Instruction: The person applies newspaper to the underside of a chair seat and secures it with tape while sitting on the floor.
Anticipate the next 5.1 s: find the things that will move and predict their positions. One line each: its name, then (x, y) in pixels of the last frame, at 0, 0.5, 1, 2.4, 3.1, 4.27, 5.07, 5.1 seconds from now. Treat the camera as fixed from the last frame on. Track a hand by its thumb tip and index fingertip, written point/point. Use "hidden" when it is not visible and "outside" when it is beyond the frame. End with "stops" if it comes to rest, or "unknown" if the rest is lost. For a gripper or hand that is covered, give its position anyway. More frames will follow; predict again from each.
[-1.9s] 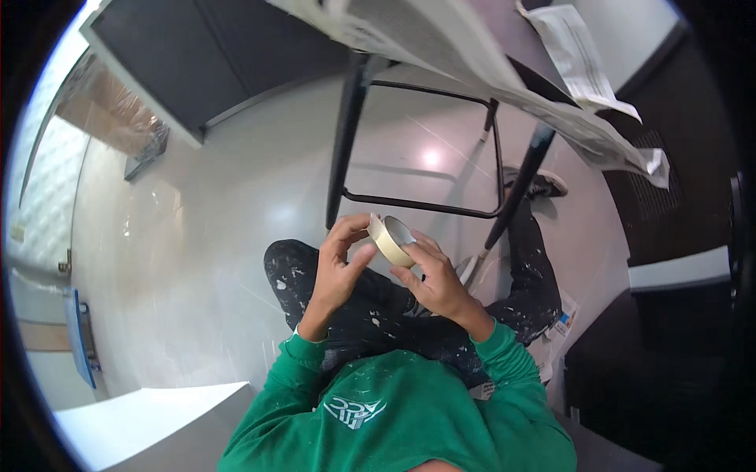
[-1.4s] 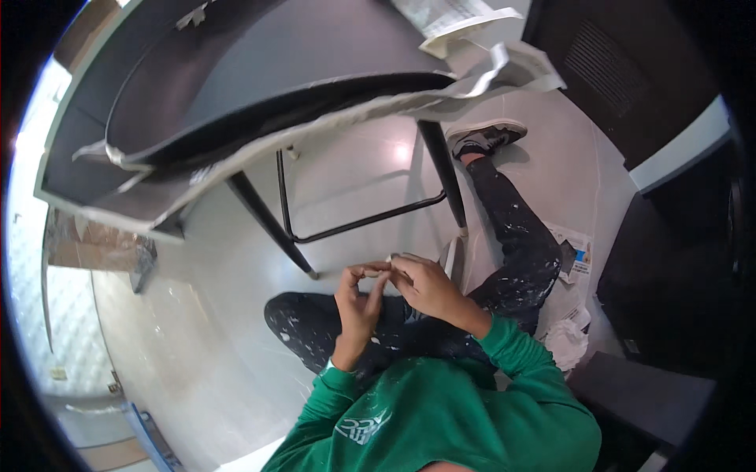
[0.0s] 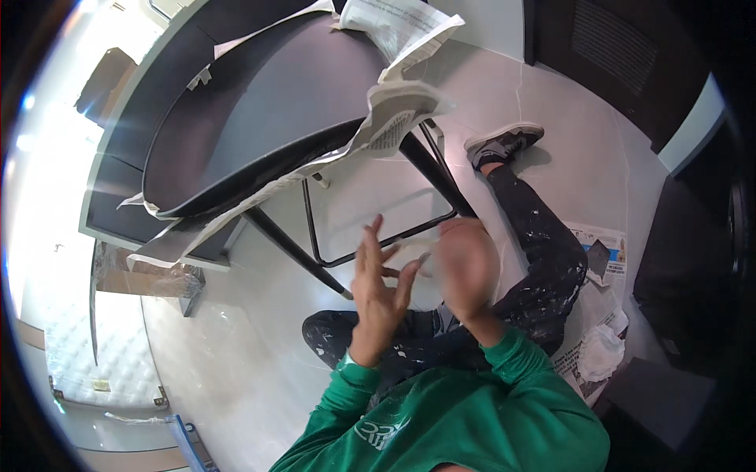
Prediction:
masking tape roll: (417, 258) (417, 258) (417, 258) (417, 258) (417, 258) (415, 277) (404, 286) (402, 286)
newspaper sheet with Opinion heading: (307, 171) (254, 149) (233, 169) (274, 184) (275, 186) (228, 171) stops
strip of masking tape: (413, 244) (531, 174) (443, 61) (318, 76) (306, 78) (142, 177) hidden hidden
left hand: (396, 261)/(352, 226) (362, 180)/(409, 126) (360, 139)/(367, 116) (332, 138)/(331, 126) (324, 135)/(346, 126) unknown
right hand: (435, 246)/(441, 239) (492, 177)/(493, 163) (409, 62)/(411, 68) (344, 103)/(357, 94) (346, 115)/(357, 104) (422, 285)/(412, 274) (405, 306)/(403, 298) (402, 307)/(400, 299)

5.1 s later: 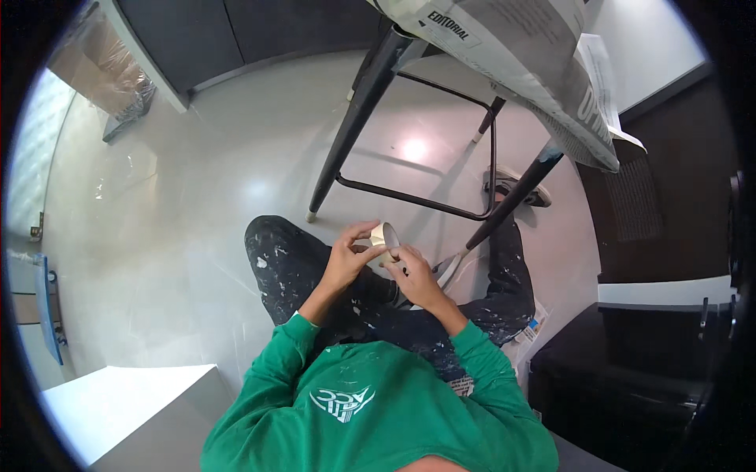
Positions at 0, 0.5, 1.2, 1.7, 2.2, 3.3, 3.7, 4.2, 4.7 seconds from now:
masking tape roll: (385, 241) (388, 250) (363, 222) (404, 257) stops
newspaper sheet with Opinion heading: (532, 65) (532, 65) (532, 65) (532, 65) (500, 37) (509, 70) (527, 70) (541, 68) (548, 73)
strip of masking tape: hidden hidden (357, 216) (434, 217) (557, 119) (531, 33) (548, 7) outside outside
left hand: (382, 248)/(376, 223) (392, 243)/(387, 237) (357, 214)/(359, 214) (417, 223)/(417, 211) (453, 108)/(492, 72) (473, 105)/(507, 71) (535, 100)/(558, 59) (594, 105)/(547, 66) (559, 101)/(563, 80)
right hand: (389, 265)/(390, 255) (392, 247)/(390, 238) (384, 252)/(390, 234) (434, 224)/(449, 215) (578, 116)/(578, 108) (541, 11)/(524, 36) outside outside outside

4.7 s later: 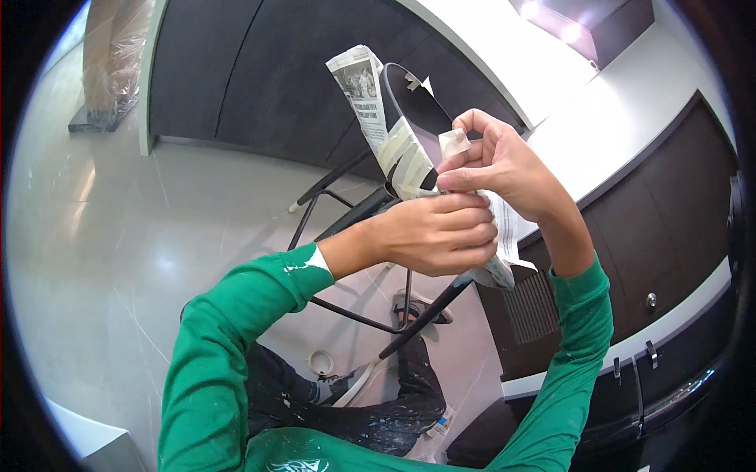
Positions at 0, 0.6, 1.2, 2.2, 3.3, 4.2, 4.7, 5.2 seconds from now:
newspaper sheet with Opinion heading: (472, 236) (466, 237) (471, 239) (473, 242) (459, 235) (442, 222) (456, 232) (456, 239)
strip of masking tape: (454, 143) (453, 148) (432, 179) (426, 183) (428, 179) (423, 176) (425, 182) (376, 166)
left hand: (477, 253)/(481, 241) (449, 264)/(455, 215) (447, 262)/(457, 213) (444, 261)/(456, 215) (443, 257)/(433, 197) (427, 240)/(420, 187) (435, 232)/(431, 178) (446, 234)/(428, 205)
right hand: (441, 176)/(452, 139) (451, 163)/(452, 142) (431, 179)/(451, 177) (430, 178)/(447, 173) (434, 166)/(438, 173) (440, 186)/(431, 170) (475, 192)/(453, 183) (485, 283)/(479, 252)

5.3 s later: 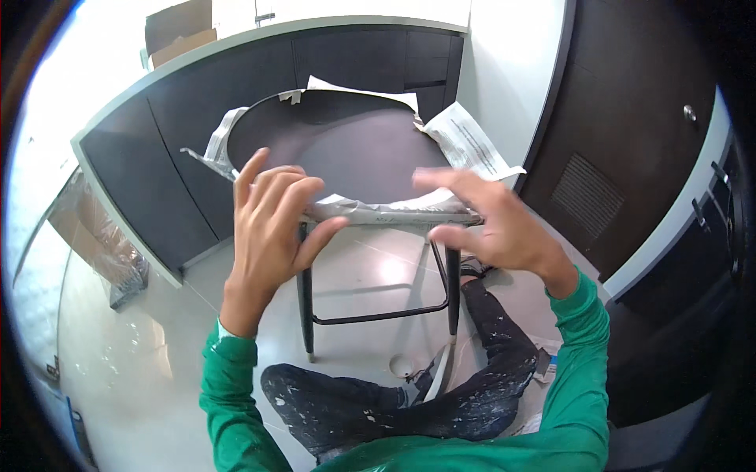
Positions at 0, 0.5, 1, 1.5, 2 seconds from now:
black chair with gray seat: (348, 165) (344, 162) (306, 155) (312, 155) (344, 147)
newspaper sheet with Opinion heading: (372, 212) (360, 207) (244, 196) (263, 192) (261, 170)
strip of masking tape: hidden (433, 205) (296, 206) (314, 203) (294, 188)
strip of masking tape: (284, 197) (280, 198) (204, 165) (221, 163) (242, 136)
left hand: (344, 216)/(311, 194) (307, 273)/(286, 258) (254, 233)/(231, 221) (374, 262)/(352, 252) (348, 257)/(332, 247)
right hand: (443, 226)/(435, 174) (454, 221)/(428, 239) (372, 248)/(365, 245) (404, 194)/(407, 183) (417, 204)/(424, 200)

